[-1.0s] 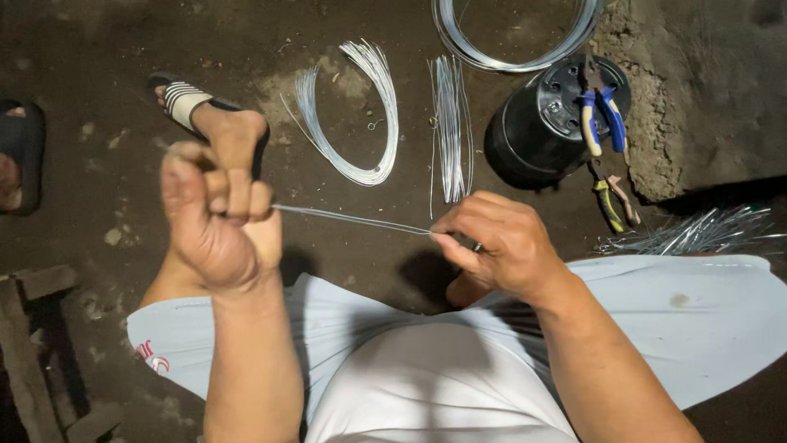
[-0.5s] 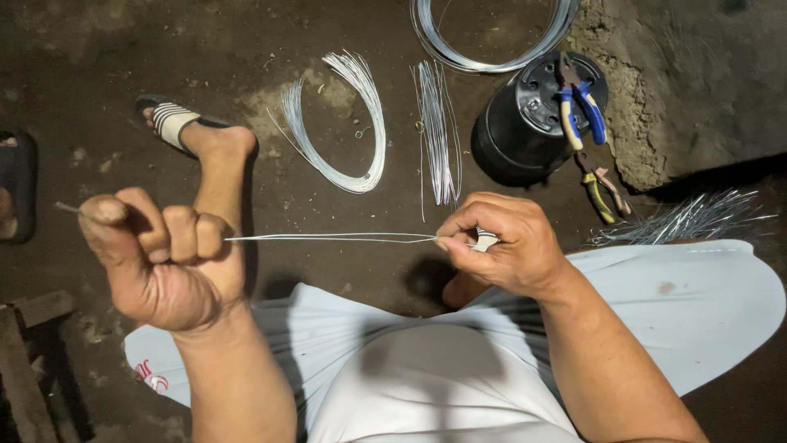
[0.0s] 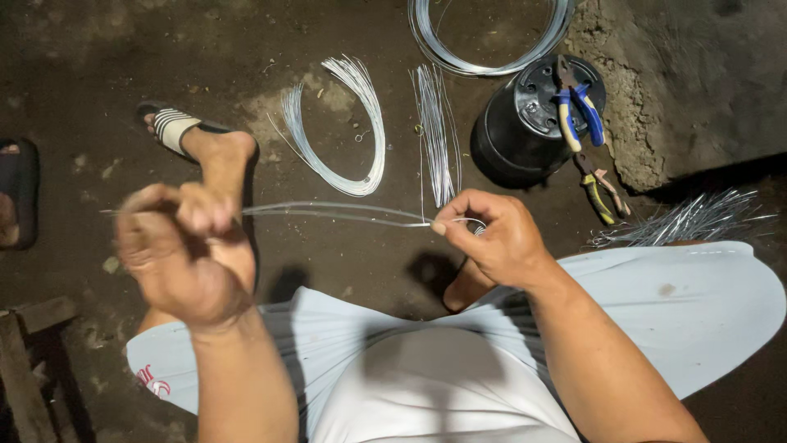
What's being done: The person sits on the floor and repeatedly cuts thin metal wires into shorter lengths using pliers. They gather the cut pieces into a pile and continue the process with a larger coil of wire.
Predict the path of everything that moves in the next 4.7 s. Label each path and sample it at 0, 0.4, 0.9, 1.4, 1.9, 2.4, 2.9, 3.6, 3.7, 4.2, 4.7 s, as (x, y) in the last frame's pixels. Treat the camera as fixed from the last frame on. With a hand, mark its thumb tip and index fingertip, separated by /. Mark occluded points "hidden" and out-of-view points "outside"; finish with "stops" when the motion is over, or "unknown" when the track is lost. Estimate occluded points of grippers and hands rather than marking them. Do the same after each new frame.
thin wire with looped end: (307, 208) (355, 191) (374, 201) (376, 196) (400, 189) (389, 205) (382, 152) (272, 171) (279, 160) (402, 175) (401, 193)
left hand: (150, 221)/(156, 199) (410, 229)/(398, 208) (412, 217)/(414, 214) (413, 222)/(415, 222) (411, 232)/(405, 245) (398, 226)/(395, 232) (411, 236)/(406, 249) (417, 246)/(415, 241) (417, 246)/(415, 242) (418, 243)/(411, 262) (410, 228)/(419, 205)
right hand: (444, 227)/(446, 226) (429, 215)/(430, 216) (427, 225)/(423, 227) (434, 230)/(431, 234) (428, 240)/(427, 234) (435, 230)/(423, 240) (430, 246)/(428, 238) (436, 237)/(433, 247) (434, 242)/(431, 250) (427, 259)/(428, 249) (428, 230)/(432, 225)

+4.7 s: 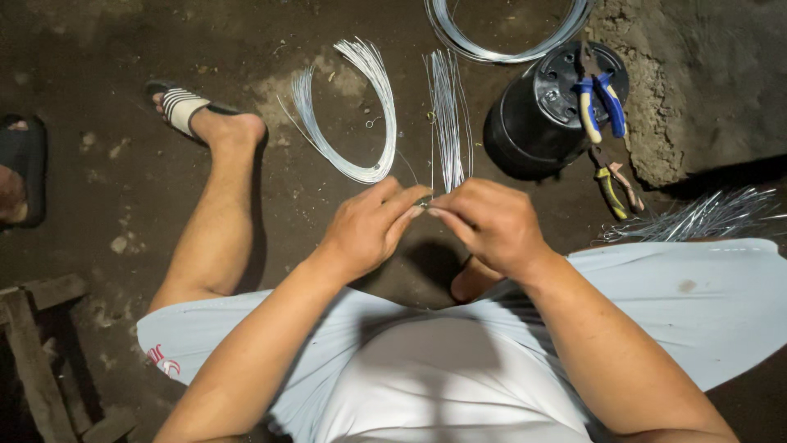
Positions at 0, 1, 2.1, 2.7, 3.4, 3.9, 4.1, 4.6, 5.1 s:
thin wire with looped end: (411, 175) (412, 210) (357, 144) (317, 135) (340, 125) (377, 141) (376, 150) (377, 151) (386, 139)
single straight wire strand: (432, 135) (432, 135) (426, 132) (370, 66) (365, 118) (382, 149) (381, 156) (380, 158) (389, 145)
left hand: (418, 211)/(429, 188) (395, 225)/(398, 221) (352, 199)/(364, 201) (331, 183)/(348, 183) (351, 179)/(369, 179) (380, 179)/(398, 171) (378, 178)/(397, 170) (378, 181)/(398, 174) (384, 189)/(401, 190)
right hand: (438, 214)/(442, 209) (544, 92)/(563, 119) (421, 203)/(422, 196) (427, 211)/(416, 209) (411, 232)/(406, 233) (401, 242)/(399, 251) stops

